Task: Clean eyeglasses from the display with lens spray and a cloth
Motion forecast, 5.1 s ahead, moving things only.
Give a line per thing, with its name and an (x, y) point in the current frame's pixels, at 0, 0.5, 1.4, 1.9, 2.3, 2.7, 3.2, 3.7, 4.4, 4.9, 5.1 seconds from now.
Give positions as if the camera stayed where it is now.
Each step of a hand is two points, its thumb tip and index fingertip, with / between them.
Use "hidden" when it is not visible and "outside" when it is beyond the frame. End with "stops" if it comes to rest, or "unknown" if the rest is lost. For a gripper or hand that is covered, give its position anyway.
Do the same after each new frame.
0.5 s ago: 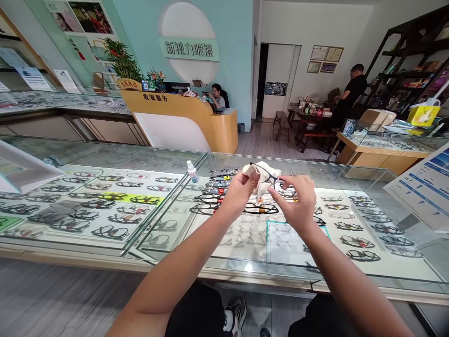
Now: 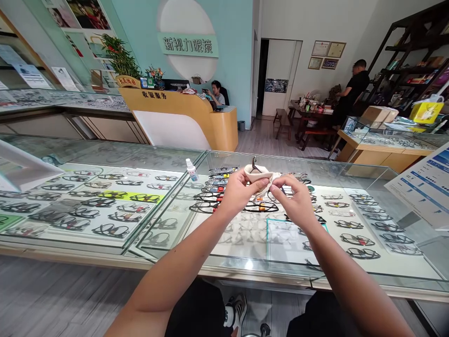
dark thin-framed eyeglasses with yellow tag: (267, 178) (268, 179) (267, 180) (277, 175) (276, 176) (280, 175) stops
cream cleaning cloth: (259, 179) (259, 179) (260, 177) (269, 192) (268, 194) (275, 191) (272, 191) stops
left hand: (271, 181)/(264, 175) (266, 173)/(261, 179) (256, 165)/(257, 179) (275, 183)/(267, 197) (280, 190)/(271, 197) (281, 197)/(281, 187) (282, 193)/(281, 181) (274, 181)/(272, 193) (275, 182)/(275, 183) (279, 198)/(277, 193) (277, 184)/(275, 190)
right hand: (272, 186)/(273, 192) (270, 187)/(273, 194) (269, 187)/(266, 190) (279, 178)/(275, 182) (278, 179)/(274, 182) (284, 175)/(276, 176) (281, 176)/(274, 178) (279, 178)/(274, 179) (275, 181)/(270, 180) (280, 177)/(276, 178) (277, 179)/(272, 179)

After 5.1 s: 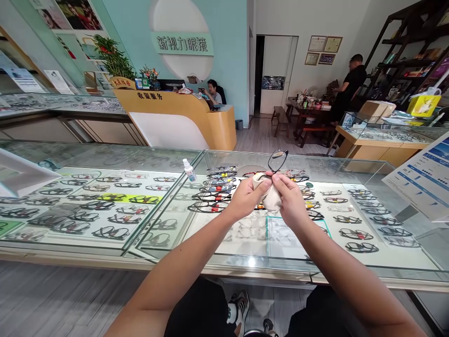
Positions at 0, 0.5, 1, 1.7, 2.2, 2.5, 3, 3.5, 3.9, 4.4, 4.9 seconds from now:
dark thin-framed eyeglasses with yellow tag: (274, 171) (288, 166) (277, 173) (272, 183) (274, 179) (273, 150) (292, 102) (290, 104) (291, 103) (288, 105) (287, 107)
cream cleaning cloth: (268, 191) (259, 180) (239, 168) (253, 166) (249, 168) (232, 143) (240, 104) (243, 106) (244, 106) (242, 107) (241, 109)
left hand: (273, 182)/(271, 188) (256, 168)/(257, 184) (254, 166)/(248, 170) (269, 189)/(261, 162) (268, 189)/(256, 167) (262, 160)/(239, 141) (278, 118)/(254, 97) (273, 115)/(253, 110) (276, 110)/(249, 115) stops
right hand: (273, 177)/(268, 177) (291, 166)/(286, 169) (281, 173)/(280, 182) (277, 183)/(278, 191) (289, 173)/(280, 180) (294, 161)/(304, 144) (313, 118)/(328, 99) (312, 117)/(326, 99) (312, 116)/(325, 100) (310, 120)/(318, 102) (309, 120)/(315, 103)

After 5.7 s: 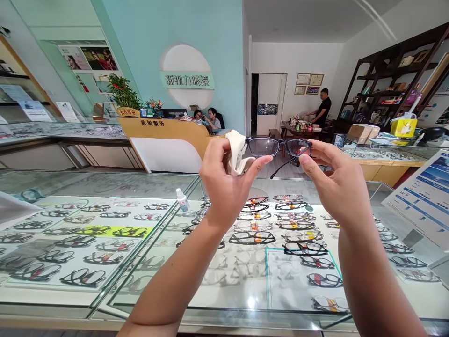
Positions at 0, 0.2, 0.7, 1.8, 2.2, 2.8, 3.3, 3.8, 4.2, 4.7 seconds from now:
cream cleaning cloth: (236, 152) (237, 152) (237, 152) (238, 148) (239, 148) (239, 147) (239, 148) (238, 148) (238, 148) (233, 142)
left hand: (272, 159)/(239, 158) (273, 160)/(239, 158) (271, 159)/(241, 155) (267, 155)/(243, 148) (267, 155)/(244, 146) (267, 156)/(244, 146) (266, 156)/(244, 148) (267, 157)/(243, 148) (267, 158)/(241, 149) (256, 161)/(233, 142)
right hand: (301, 157)/(302, 144) (300, 158)/(302, 144) (301, 157)/(304, 144) (306, 158)/(308, 141) (307, 158)/(308, 141) (306, 158)/(309, 141) (306, 158)/(309, 141) (304, 159)/(307, 141) (304, 158)/(307, 139) (306, 160)/(307, 135)

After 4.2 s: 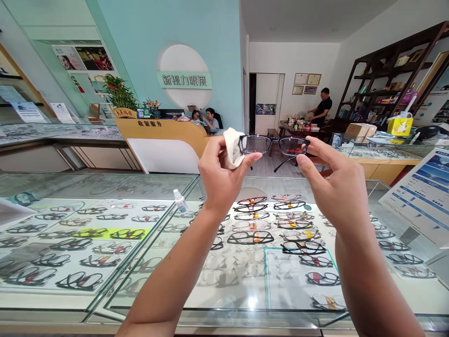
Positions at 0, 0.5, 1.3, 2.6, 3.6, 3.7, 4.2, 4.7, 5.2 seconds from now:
dark thin-framed eyeglasses with yellow tag: (274, 144) (268, 143) (272, 147) (276, 151) (276, 169) (280, 168) (283, 166) (272, 156) (264, 173)
cream cleaning cloth: (234, 148) (229, 142) (231, 144) (240, 143) (251, 153) (249, 151) (242, 175) (254, 185) (243, 191)
left hand: (263, 158)/(238, 149) (252, 161)/(229, 142) (260, 167)/(231, 143) (264, 165)/(242, 139) (269, 174)/(259, 147) (262, 164)/(254, 144) (249, 169)/(245, 174) (277, 163)/(272, 171) (266, 176)/(258, 179)
right hand: (300, 158)/(303, 138) (302, 159)/(302, 134) (315, 144)/(305, 136) (303, 150)/(296, 147) (283, 166)/(278, 175) (287, 168)/(282, 174) (287, 163)/(286, 170) (276, 163)/(271, 164) (286, 185)/(279, 174)

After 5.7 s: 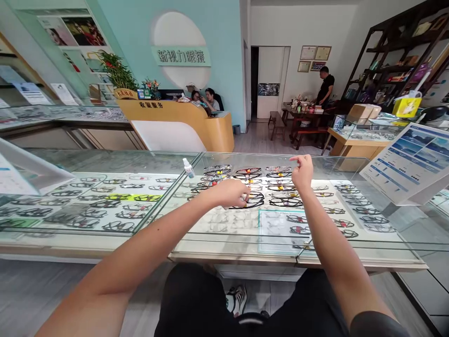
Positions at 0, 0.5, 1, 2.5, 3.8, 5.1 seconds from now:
black thick-framed eyeglasses with orange tag: (253, 197) (253, 197) (253, 197) (258, 175) (258, 175) (261, 177)
left hand: (242, 203)/(243, 203) (244, 204)/(244, 203) (245, 194)/(245, 195) (254, 171)/(255, 175) (255, 171)/(252, 175) (257, 175)/(255, 179)
right hand: (298, 170)/(289, 161) (292, 170)/(287, 164) (291, 169)/(286, 163) (262, 175)/(262, 173) (260, 175)/(262, 179) (261, 174)/(267, 165)

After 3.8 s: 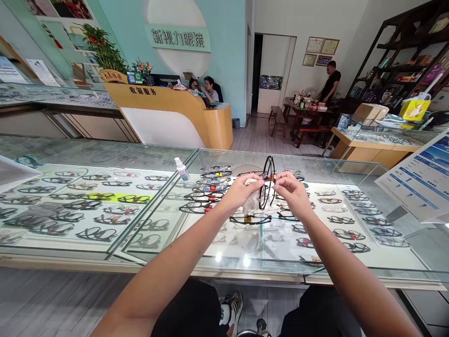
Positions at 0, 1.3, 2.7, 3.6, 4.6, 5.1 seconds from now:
cream cleaning cloth: (251, 197) (253, 197) (251, 192) (195, 188) (169, 199) (164, 201)
black thick-framed eyeglasses with orange tag: (267, 183) (272, 186) (268, 177) (282, 176) (285, 175) (281, 176)
small white lens spray bottle: (182, 170) (182, 170) (182, 170) (182, 170) (180, 168) (240, 173)
left hand: (267, 182)/(262, 185) (270, 187)/(266, 191) (263, 179)/(262, 182) (203, 158)/(205, 161) (190, 173)/(183, 172) (245, 165)/(250, 175)
right hand: (273, 186)/(275, 190) (275, 186)/(281, 173) (267, 191)/(267, 180) stops

